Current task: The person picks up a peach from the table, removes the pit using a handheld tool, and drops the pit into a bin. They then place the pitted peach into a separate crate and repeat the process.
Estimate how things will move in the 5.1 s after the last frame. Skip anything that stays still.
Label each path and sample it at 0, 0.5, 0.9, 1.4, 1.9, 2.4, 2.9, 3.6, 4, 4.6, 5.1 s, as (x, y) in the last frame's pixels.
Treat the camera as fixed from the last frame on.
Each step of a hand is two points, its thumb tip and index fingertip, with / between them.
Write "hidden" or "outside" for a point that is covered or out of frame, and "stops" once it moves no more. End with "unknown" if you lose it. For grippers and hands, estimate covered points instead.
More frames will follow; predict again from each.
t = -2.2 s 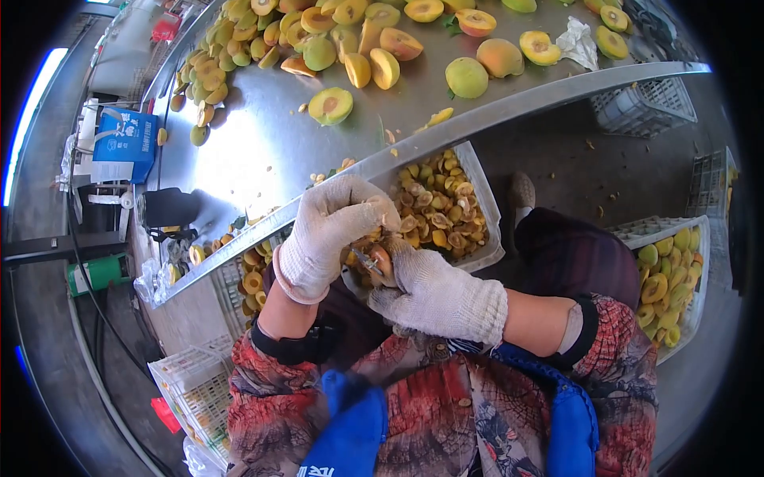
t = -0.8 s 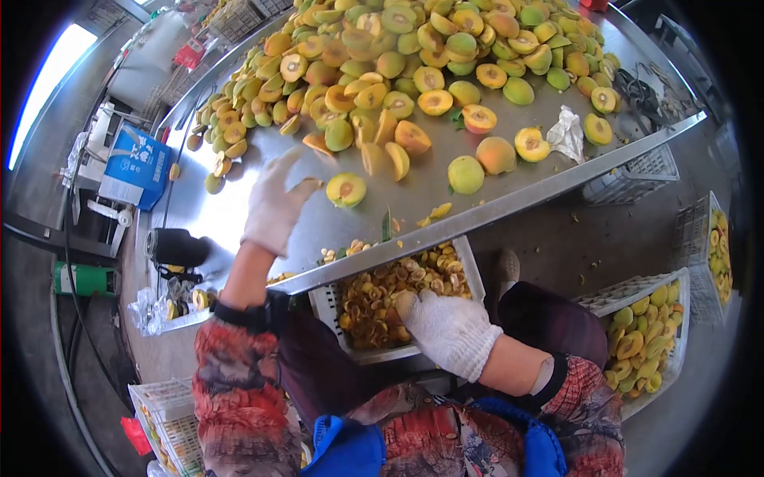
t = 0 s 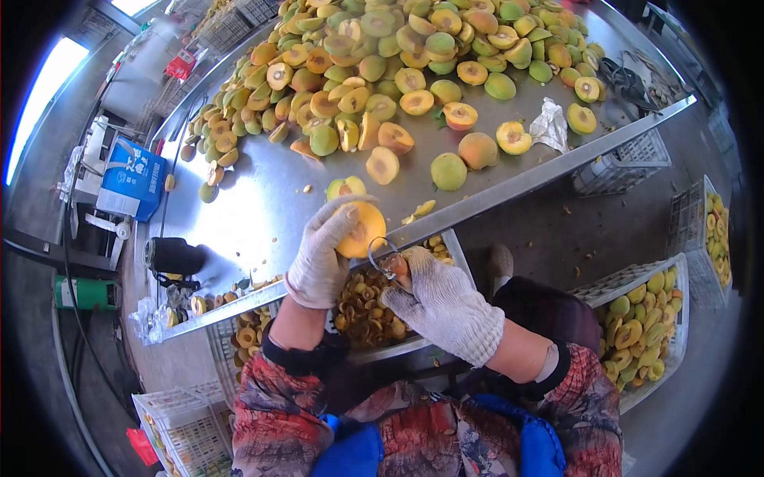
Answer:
pitting tool with metal loop and wooden handle: (393, 265) (380, 287) (381, 297) (376, 310) (374, 305) (376, 320) (374, 315) (374, 331) (371, 329) (365, 323) (381, 302)
yellow peach half: (359, 229) (354, 278) (362, 291) (364, 302) (358, 300) (363, 313) (362, 295) (360, 316) (359, 311) (300, 292) hidden
left hand: (351, 209)/(367, 201) (311, 239)/(361, 246) (322, 249)/(368, 264) (328, 268)/(366, 276) (316, 267)/(356, 270) (336, 278)/(373, 286) (350, 284)/(362, 269) (382, 295)/(384, 296) (374, 288)/(383, 297) (262, 263)/(300, 264) (313, 201)/(296, 176)
right hand: (391, 294)/(393, 271) (384, 313)/(381, 292) (386, 323)/(383, 302) (376, 329)/(379, 311) (380, 328)/(376, 304) (376, 343)/(378, 326) (372, 341)/(374, 325) (372, 358)/(377, 347) (368, 367)/(366, 368) (379, 332)/(380, 322) (399, 322)/(405, 312)

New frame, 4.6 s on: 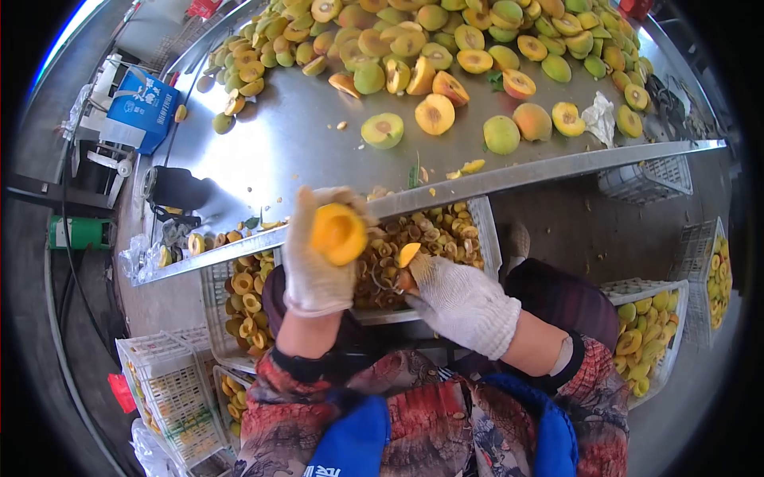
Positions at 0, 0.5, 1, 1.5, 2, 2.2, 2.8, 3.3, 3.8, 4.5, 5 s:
pitting tool with metal loop and wooden handle: (400, 281) (424, 259) (450, 234) (450, 223) (435, 242) (435, 247) (429, 260) (425, 271) (411, 287) (424, 290) (427, 275)
orange-yellow peach half: (434, 114) (434, 114) (440, 127) (426, 191) (403, 218) (398, 225) (410, 241) (421, 255) (421, 263) (412, 255) (250, 264)
left hand: (296, 192)/(343, 200) (364, 131)/(347, 101) (437, 119)/(435, 94) (413, 168)/(420, 161) (375, 182)/(402, 179) (366, 188)/(396, 187) (357, 204)/(406, 200) (391, 219)/(423, 220) (431, 237)/(438, 250) (372, 200)/(425, 232) (234, 237)/(249, 242)
right hand: (416, 294)/(416, 282) (437, 284)/(441, 274) (449, 259)/(452, 239) (446, 259)/(451, 232) (433, 272)/(436, 249) (432, 271)/(438, 255) (430, 279)/(429, 263) (423, 287)/(427, 279) (406, 318)/(411, 292) (421, 340)/(412, 337) (444, 264)/(457, 258)

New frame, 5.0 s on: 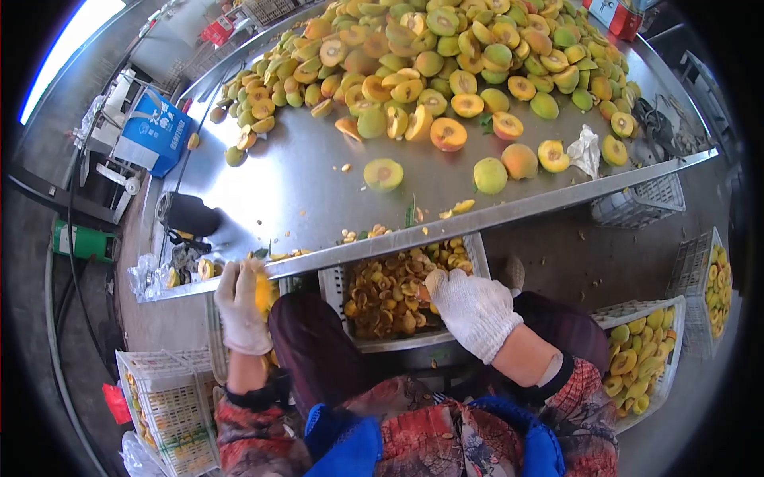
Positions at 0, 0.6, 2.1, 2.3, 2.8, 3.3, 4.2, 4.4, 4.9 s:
pitting tool with metal loop and wooden handle: (418, 303) (421, 293) (418, 287) (417, 298) (413, 309) (412, 315) (415, 319) (415, 319) (407, 317)
green-skinned peach half: (371, 122) (369, 113) (406, 277) (408, 285) (412, 287) (417, 293) (408, 282) (409, 281) (406, 289)
left hand: (249, 265)/(261, 270) (377, 133)/(385, 101) (369, 237)/(416, 241) (379, 244)/(418, 255) (388, 251)/(419, 260) (421, 271)/(423, 271) (440, 286)/(433, 286) (440, 282)/(433, 284) (382, 259)/(419, 265)
right hand: (435, 294)/(447, 289) (420, 307)/(429, 303) (417, 314)/(417, 291) (417, 324)/(417, 299) (411, 333)/(411, 314) (409, 337)/(411, 322) (408, 356)/(410, 356) (405, 353)/(405, 353) (402, 358)/(404, 363)

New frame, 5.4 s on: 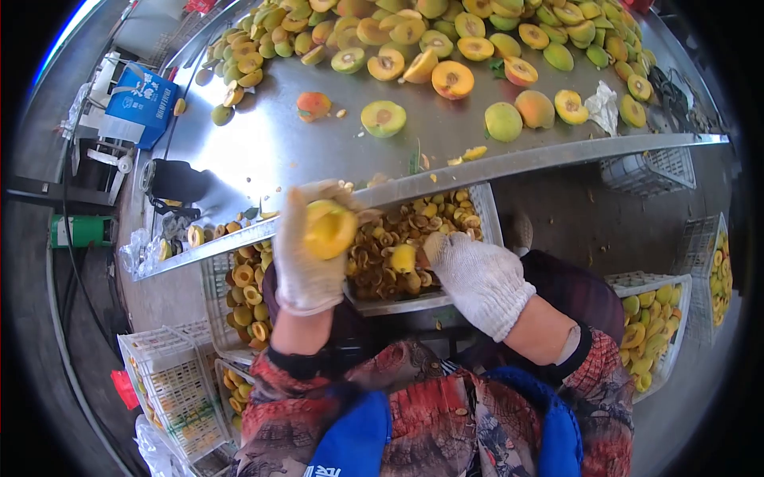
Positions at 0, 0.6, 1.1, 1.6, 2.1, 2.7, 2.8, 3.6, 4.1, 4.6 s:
pitting tool with metal loop and wooden handle: (423, 258) (433, 242) (420, 235) (431, 226) (429, 235) (428, 249) (427, 255) (422, 269) (419, 273) (434, 274)
red-blushed peach half: (313, 106) (315, 101) (321, 137) (399, 207) (407, 219) (417, 231) (415, 234) (427, 237) (422, 240) (417, 255)
left hand: (284, 194)/(330, 188) (327, 107)/(307, 79) (290, 128)/(329, 102) (366, 181)/(401, 159) (374, 194)/(413, 175) (400, 210)/(423, 192) (399, 213)/(423, 198) (434, 219)/(449, 226) (438, 204)/(444, 230) (448, 221)/(439, 233)
right hand: (440, 258)/(448, 251) (455, 245)/(461, 243) (423, 260)/(428, 241) (427, 258)/(432, 232) (430, 270)/(426, 232) (423, 276)/(421, 252) (422, 282)/(420, 258) (417, 303)/(417, 284) (414, 301)/(415, 288) (423, 320)/(422, 324)

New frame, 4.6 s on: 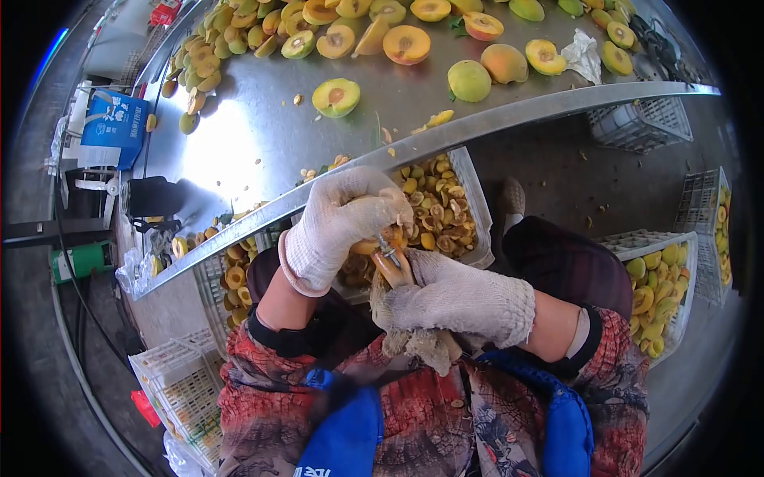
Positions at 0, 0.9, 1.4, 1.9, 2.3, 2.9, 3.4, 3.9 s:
pitting tool with metal loop and wooden handle: (390, 262) (393, 241) hidden hidden hidden (398, 207) (382, 226) (383, 249)
red-blushed peach half: (374, 241) (373, 216) (267, 242) hidden hidden hidden hidden hidden
pale green peach half: (335, 97) (335, 97) (335, 97) (335, 97) (351, 96) (306, 192) (353, 220) (367, 237)
left hand: (395, 200)/(396, 213) (313, 172)/(387, 186) (290, 229)/(282, 237) (304, 116)/(277, 92) (364, 106)/(342, 88) (283, 177)/(317, 154) (292, 188)/(353, 170) (312, 205)/(362, 188)
right hand: (381, 316)/(385, 319) (404, 275)/(400, 244) (429, 228)/(415, 190) (437, 225)/(439, 215) (444, 217)/(444, 211) (405, 245)/(406, 218) (395, 264)/(390, 232) (383, 278)/(386, 254)

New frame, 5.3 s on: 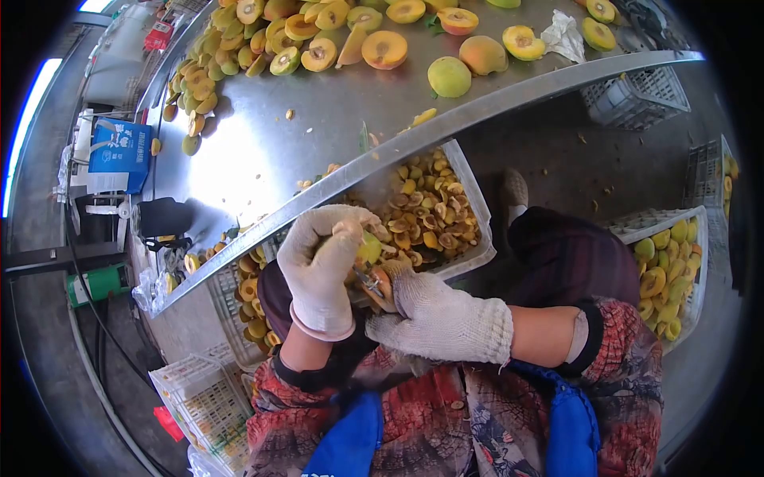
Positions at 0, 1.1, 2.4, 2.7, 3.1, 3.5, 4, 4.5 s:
pitting tool with metal loop and wooden handle: (375, 283) (374, 299) (222, 366) (233, 379) (224, 407) (232, 424) (266, 405) (271, 397)
pale green peach half: (362, 250) (326, 278) (157, 380) (178, 393) (174, 406) (200, 401) (214, 397) (233, 385)
left hand: (350, 229)/(357, 224) (347, 256)/(348, 245) (161, 382)/(156, 341) (156, 372)/(176, 357) (168, 389)/(168, 379) (197, 390)/(197, 374) (217, 384)/(215, 373) (235, 372)/(253, 359)
right hand: (376, 321)/(379, 300) (360, 337)/(355, 311) (230, 397)/(229, 379) (238, 413)/(248, 384) (229, 431)/(232, 412) (242, 444)/(241, 422) (271, 428)/(267, 399) (276, 429)/(286, 415)

